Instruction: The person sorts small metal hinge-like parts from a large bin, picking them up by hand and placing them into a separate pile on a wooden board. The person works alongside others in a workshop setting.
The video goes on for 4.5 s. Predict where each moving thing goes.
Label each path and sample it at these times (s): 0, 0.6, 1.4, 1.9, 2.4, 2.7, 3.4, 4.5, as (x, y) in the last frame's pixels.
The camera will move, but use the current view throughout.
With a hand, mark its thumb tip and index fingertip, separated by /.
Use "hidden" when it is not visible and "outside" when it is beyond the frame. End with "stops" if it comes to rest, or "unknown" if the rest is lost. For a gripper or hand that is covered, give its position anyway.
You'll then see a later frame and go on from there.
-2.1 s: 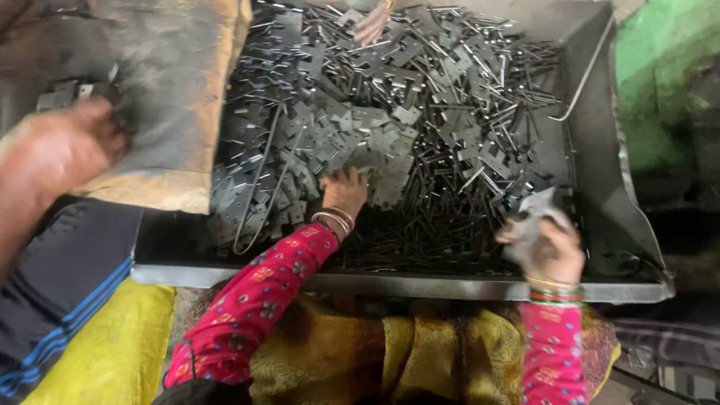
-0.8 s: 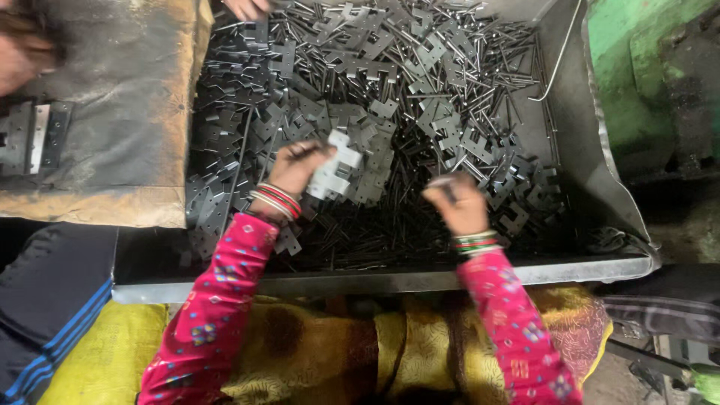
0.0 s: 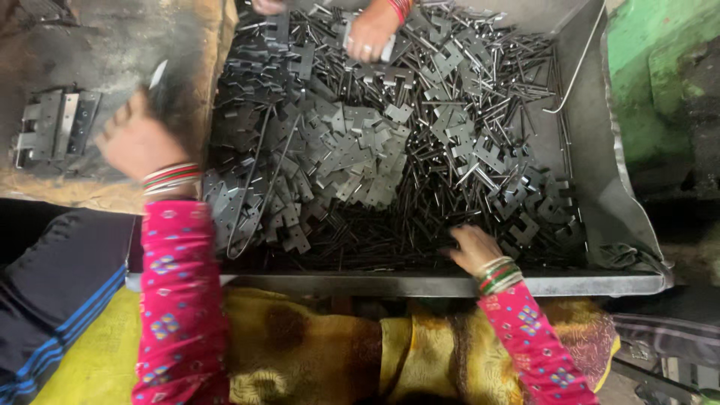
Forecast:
notched metal hinge plate: (163, 92) (137, 125) (137, 125) hidden hidden hidden hidden hidden
notched metal hinge plate: hidden (515, 215) (354, 156) (409, 230) (134, 106) (126, 129) (126, 129) hidden
left hand: (140, 110)/(136, 88) (315, 165)/(314, 161) (347, 151)/(347, 143) (401, 235)/(406, 205) (125, 120)/(117, 105) (330, 168)/(326, 142) (395, 191)/(392, 189) (399, 213)/(400, 193)
right hand: (444, 250)/(451, 230) (553, 211)/(531, 194) (466, 208)/(474, 209) (421, 215)/(412, 207) (497, 204)/(511, 198) (483, 208)/(490, 201) (433, 217)/(434, 210) (494, 212)/(512, 215)

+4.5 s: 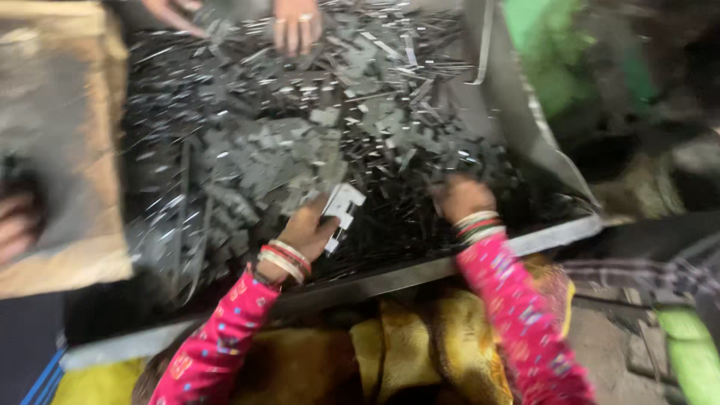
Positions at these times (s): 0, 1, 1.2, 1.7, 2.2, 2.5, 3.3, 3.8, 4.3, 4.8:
notched metal hinge plate: (341, 214) outside outside outside outside outside hidden hidden hidden hidden
notched metal hinge plate: hidden (482, 183) (454, 223) (292, 183) (285, 199) (324, 204) (334, 200) (51, 121) outside outside
left hand: (336, 220)/(333, 200) (282, 199)/(280, 188) (276, 190)/(272, 162) (282, 187)/(273, 172) (278, 212)/(279, 211) (301, 209)/(308, 188) (341, 220)/(332, 202) (56, 177)/(45, 172) (205, 177)/(185, 177) (201, 196)/(172, 183)
right hand: (436, 194)/(453, 193) (488, 215)/(486, 194) (458, 201)/(441, 206) (359, 176)/(374, 178) (354, 188)/(365, 181) (374, 186)/(385, 183) (373, 201)/(361, 200) (358, 246)/(367, 229) (355, 245)/(366, 230) (357, 240)/(367, 225)

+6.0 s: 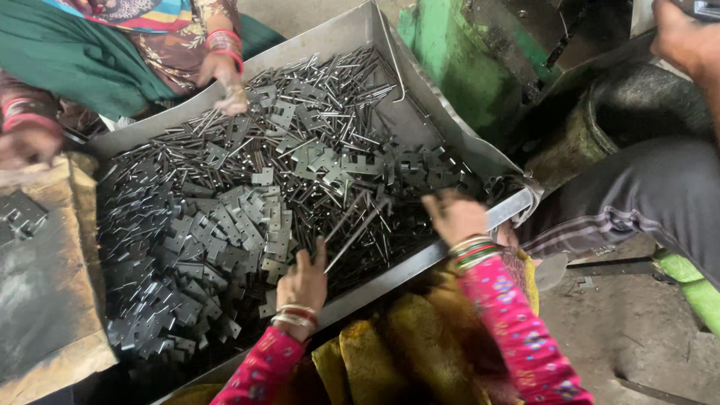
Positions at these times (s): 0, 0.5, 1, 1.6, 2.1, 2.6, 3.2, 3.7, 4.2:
bent wire tongs: (351, 231) (376, 193) (376, 208) (393, 183) (416, 218) (358, 202) (391, 199) (376, 157) (395, 143)
left hand: (316, 273)/(317, 238) (351, 224)/(354, 195) (335, 238)/(347, 201) (378, 191)/(379, 167) (381, 231)/(410, 211) (322, 222)/(320, 206) (356, 212)/(386, 185) (358, 183)/(356, 158) (388, 181)/(381, 139)
right hand: (426, 199)/(446, 206) (446, 184)/(461, 195) (447, 180)/(458, 193) (453, 176)/(461, 187) (469, 176)/(461, 188) (473, 174)/(463, 187) (477, 174)/(467, 187) (474, 173)/(466, 185) (462, 172)/(464, 182)

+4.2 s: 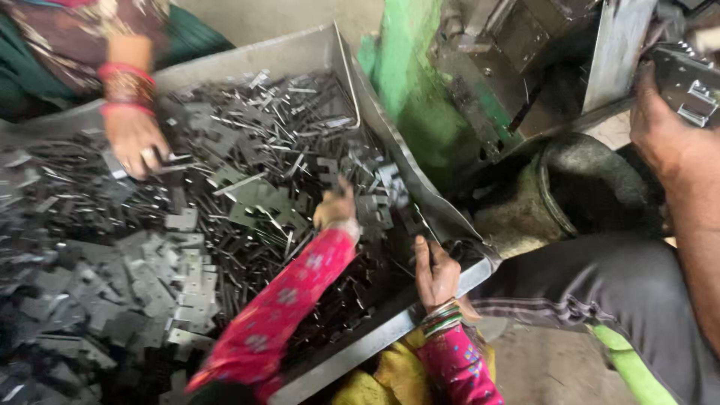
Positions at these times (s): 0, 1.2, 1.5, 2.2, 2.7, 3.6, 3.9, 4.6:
bent wire tongs: (351, 186) (348, 272) (347, 301) (360, 304) (314, 315) (216, 392) outside outside
left hand: (340, 224)/(336, 177) (365, 245)/(357, 214) (329, 306)/(335, 277) (348, 300)/(340, 278) (280, 329)/(307, 291) (198, 360)/(247, 315) outside/(179, 355) (45, 391)/(17, 383)
right hand: (419, 240)/(420, 246) (437, 243)/(431, 246) (434, 244)/(429, 251) (435, 243)/(426, 249) (431, 241)/(421, 251) (418, 241)/(423, 254) (411, 241)/(422, 247) (292, 267)/(322, 257)

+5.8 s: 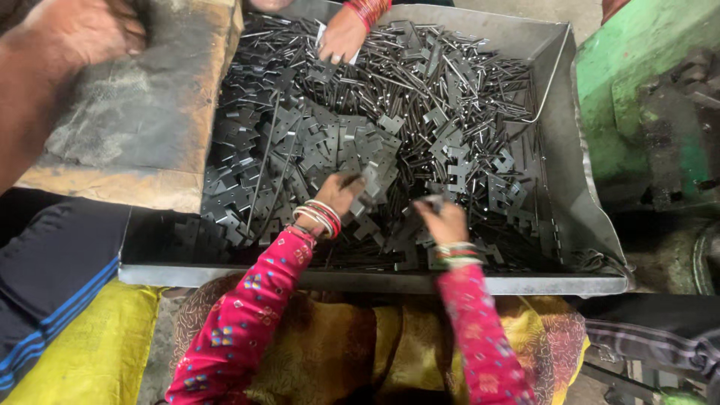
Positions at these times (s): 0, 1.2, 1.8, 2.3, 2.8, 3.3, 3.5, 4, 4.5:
notched metal hinge plate: (366, 189) (119, 130) stops
notched metal hinge plate: hidden hidden (404, 214) (380, 224) (386, 180) (408, 199) (413, 222) (158, 95) (95, 124)
left hand: (364, 179)/(366, 178) (249, 146)/(240, 122) (371, 223)/(373, 220) (363, 212)/(362, 213) (378, 174)/(378, 163) (376, 174)/(389, 179) (413, 234)/(406, 210) (154, 110)/(135, 101) (303, 144)/(295, 147)
right hand: (420, 207)/(426, 205) (403, 213)/(412, 207) (393, 225)/(395, 224) (380, 242)/(382, 230) (437, 215)/(424, 215) (445, 218)/(430, 215) (430, 215)/(414, 213) (444, 226)/(455, 220) (456, 208)/(463, 202)

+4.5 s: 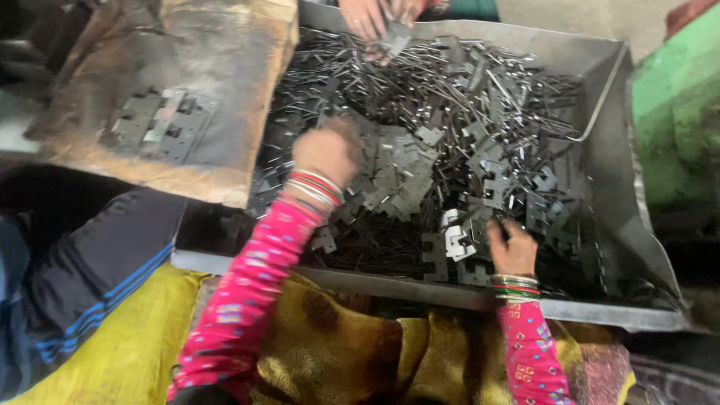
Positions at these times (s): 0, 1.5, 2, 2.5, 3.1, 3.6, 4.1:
notched metal hinge plate: (486, 225) (419, 199) (426, 230) (207, 122) (187, 131) stops
notched metal hinge plate: hidden hidden hidden hidden (508, 215) (381, 173) (384, 146)
left hand: (346, 152)/(338, 154) (412, 179)/(433, 185) (426, 228)/(418, 220) (187, 120)/(175, 99) (377, 199)/(377, 191) (364, 188)/(368, 177) (371, 167)/(381, 148)
right hand: (492, 225)/(499, 220) (502, 195)/(505, 196) (448, 217)/(436, 213) (430, 244)/(437, 233) (528, 246)/(539, 233) (446, 204)/(455, 203) (516, 217)/(510, 217)

